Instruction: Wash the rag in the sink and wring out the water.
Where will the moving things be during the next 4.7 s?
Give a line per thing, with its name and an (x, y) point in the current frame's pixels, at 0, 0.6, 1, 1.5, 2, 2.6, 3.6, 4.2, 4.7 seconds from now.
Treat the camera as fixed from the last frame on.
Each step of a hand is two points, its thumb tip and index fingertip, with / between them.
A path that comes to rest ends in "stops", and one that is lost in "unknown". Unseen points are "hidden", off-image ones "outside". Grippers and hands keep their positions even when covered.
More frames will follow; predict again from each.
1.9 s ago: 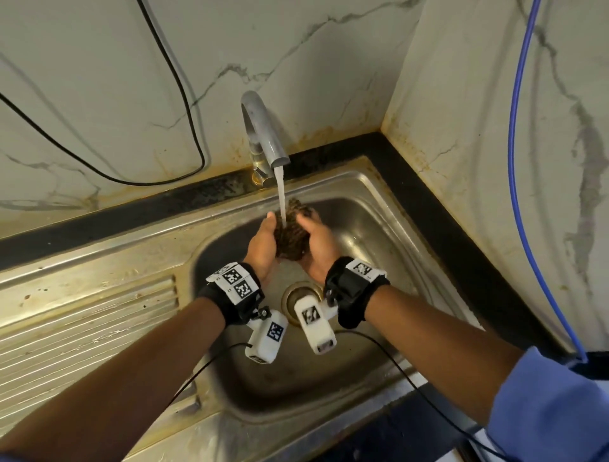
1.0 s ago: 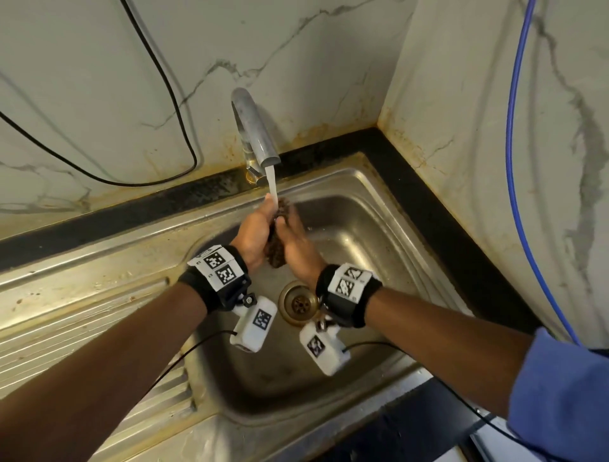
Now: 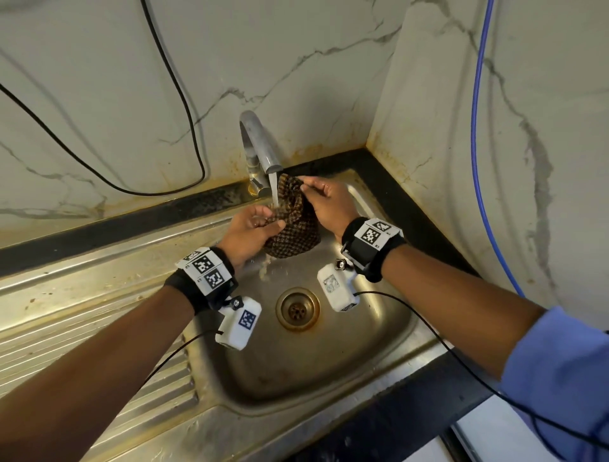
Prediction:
brown checkered rag: (293, 223) (284, 222) (269, 241) (265, 242) (273, 233) (266, 257) (289, 231) (279, 231) (297, 227)
left hand: (283, 223)/(276, 215) (274, 192)/(274, 188) (256, 193)/(256, 186) (276, 195)/(276, 193) (255, 190)/(256, 185) (277, 204)/(274, 191) (274, 181)/(286, 185) (291, 243)/(284, 217) (274, 239)/(274, 220)
right hand: (303, 187)/(296, 178) (315, 217)/(306, 205) (273, 231)/(275, 226) (283, 227)/(275, 204) (299, 199)/(286, 190) (279, 211)/(280, 203) (310, 188)/(300, 174) (298, 197)/(286, 183) (356, 218)/(344, 210)

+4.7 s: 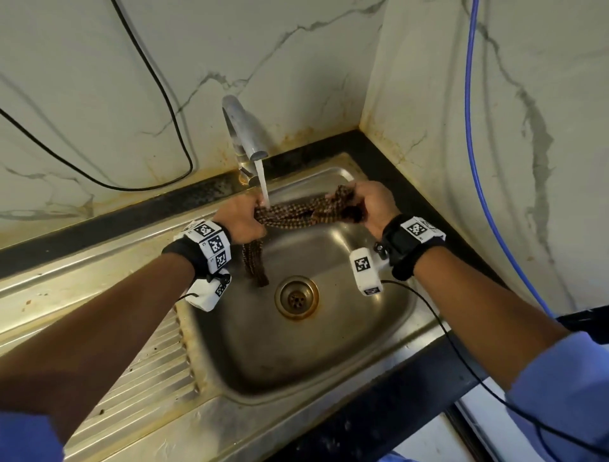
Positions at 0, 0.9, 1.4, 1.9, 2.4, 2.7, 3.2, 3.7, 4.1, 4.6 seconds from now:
brown checkered rag: (288, 215) (266, 240) (264, 238) (273, 235) (279, 213) (265, 227) (263, 224) (274, 230) stops
left hand: (265, 229)/(265, 209) (258, 186)/(286, 201) (254, 179)/(281, 187) (267, 195)/(278, 189) (276, 232)/(270, 220) (269, 220)/(268, 204) (252, 174)/(283, 184) (264, 194)/(283, 201) (263, 196)/(277, 206) (283, 215)/(277, 202)
right hand: (349, 203)/(336, 195) (260, 202)/(253, 193) (258, 196)/(260, 185) (264, 196)/(265, 191) (309, 194)/(305, 180) (280, 236)/(278, 202) (258, 195)/(269, 180) (266, 206)/(265, 200) (279, 183)/(276, 186) (239, 167)/(262, 175)

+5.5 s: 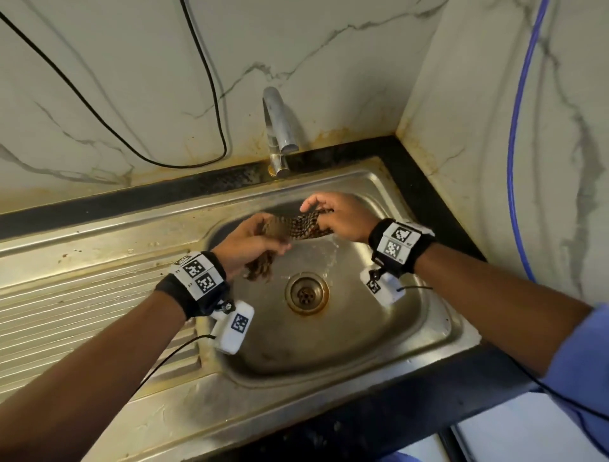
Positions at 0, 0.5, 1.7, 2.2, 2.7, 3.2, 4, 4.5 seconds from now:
brown checkered rag: (288, 230) (291, 227) (310, 232) (310, 242) (311, 222) (294, 210) (305, 247) (306, 238)
left hand: (287, 248)/(284, 224) (304, 229)/(304, 213) (314, 229)/(312, 230) (319, 240)/(315, 239) (311, 227)/(307, 222) (299, 207)/(296, 201) (305, 251)/(302, 237) (302, 237)/(301, 231)
right hand: (319, 222)/(302, 209) (277, 208)/(278, 198) (322, 246)/(314, 229) (319, 238)/(323, 232) (311, 238)/(305, 217) (305, 234)/(303, 212) (306, 257)/(315, 250) (308, 259)/(297, 224)

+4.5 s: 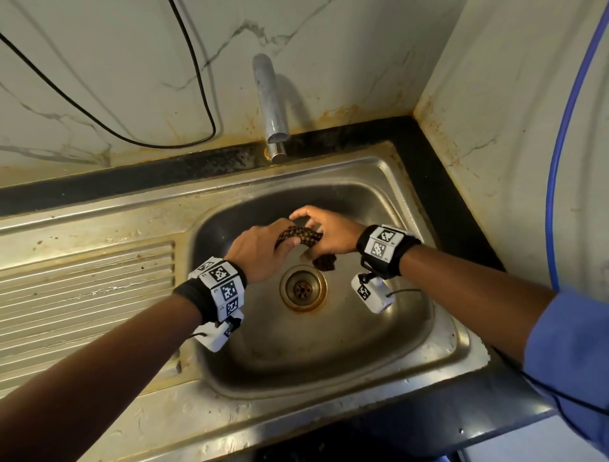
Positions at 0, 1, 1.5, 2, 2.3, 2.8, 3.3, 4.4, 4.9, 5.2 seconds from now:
brown checkered rag: (301, 236) (292, 243) (307, 256) (302, 231) (309, 236) (318, 251) (305, 232) (319, 257) (308, 238) (304, 250)
left hand: (296, 237)/(296, 228) (292, 251)/(294, 241) (302, 262)/(317, 236) (298, 231)/(301, 237) (312, 245)/(312, 240) (317, 257)/(321, 232) (297, 225)/(301, 235) (318, 264)/(320, 247) (312, 252)/(307, 258) (314, 266)/(303, 270)
right hand: (302, 260)/(292, 219) (300, 254)/(290, 242) (315, 278)/(314, 277) (308, 256)/(319, 202) (311, 240)/(315, 238) (325, 275)/(333, 269) (319, 259)/(317, 205) (323, 276)/(333, 269) (321, 240)/(305, 216) (328, 243)/(303, 235)

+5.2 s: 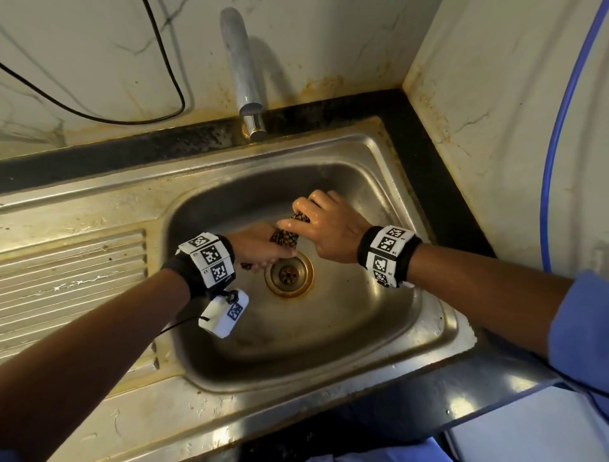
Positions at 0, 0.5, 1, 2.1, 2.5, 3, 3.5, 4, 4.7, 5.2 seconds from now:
brown checkered rag: (287, 235) (288, 238) (299, 241) (289, 237) (302, 248) (293, 230) (289, 230) (294, 240) (294, 221) (285, 216)
left hand: (298, 253)/(286, 257) (284, 233)/(280, 227) (294, 247)/(290, 231) (284, 233)/(274, 232) (302, 235)/(295, 230) (305, 246)/(298, 244) (302, 246)/(300, 249) (292, 232)/(282, 225) (295, 230)/(286, 224) (308, 229)/(307, 228)
right hand: (313, 228)/(286, 219) (285, 258)/(297, 260) (301, 255)/(314, 259) (286, 255)/(296, 255) (296, 272)/(309, 270) (315, 228)/(310, 213) (313, 210)/(297, 212) (286, 241)/(303, 240) (297, 234)/(302, 218) (313, 198)/(294, 192)

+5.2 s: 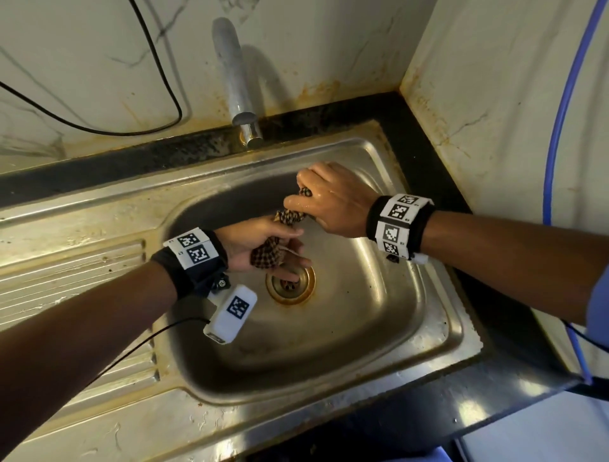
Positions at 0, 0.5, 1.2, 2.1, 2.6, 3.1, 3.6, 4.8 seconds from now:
brown checkered rag: (284, 223) (286, 232) (289, 229) (296, 230) (293, 237) (297, 225) (285, 219) (277, 272)
left hand: (307, 236)/(306, 235) (285, 230)/(273, 233) (283, 220)/(276, 212) (303, 241)/(289, 244) (308, 220)/(300, 220) (292, 222)/(287, 216) (285, 227)/(285, 214) (278, 279)/(275, 262)
right hand: (312, 204)/(293, 198) (294, 243)/(304, 247) (280, 254)/(286, 236) (308, 237)/(311, 224) (288, 253)/(306, 249) (285, 252)/(304, 250) (293, 234)/(296, 202) (279, 278)/(287, 271)

